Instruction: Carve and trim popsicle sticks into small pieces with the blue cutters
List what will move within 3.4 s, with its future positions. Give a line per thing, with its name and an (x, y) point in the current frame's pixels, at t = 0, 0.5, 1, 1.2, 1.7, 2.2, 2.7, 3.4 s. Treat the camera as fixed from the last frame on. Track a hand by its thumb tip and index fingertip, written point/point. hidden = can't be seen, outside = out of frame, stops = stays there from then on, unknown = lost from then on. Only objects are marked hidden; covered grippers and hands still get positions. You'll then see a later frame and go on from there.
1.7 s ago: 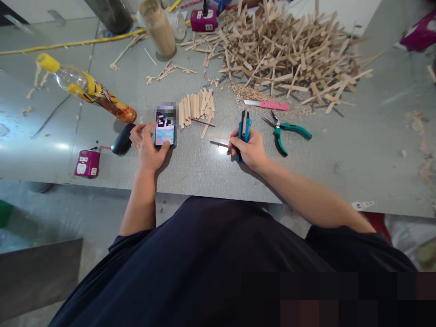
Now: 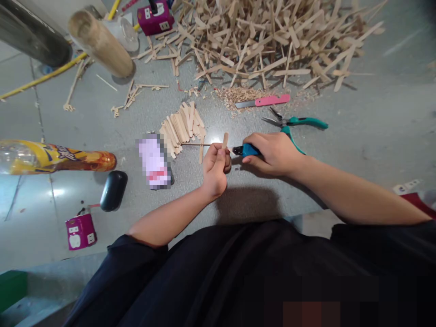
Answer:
left hand: (225, 145)/(225, 156) (227, 145)/(223, 160) (227, 147)/(225, 162) (229, 149)/(225, 167) (232, 153)/(227, 175) (223, 142)/(222, 167) (226, 141)/(226, 159) (229, 143)/(227, 159)

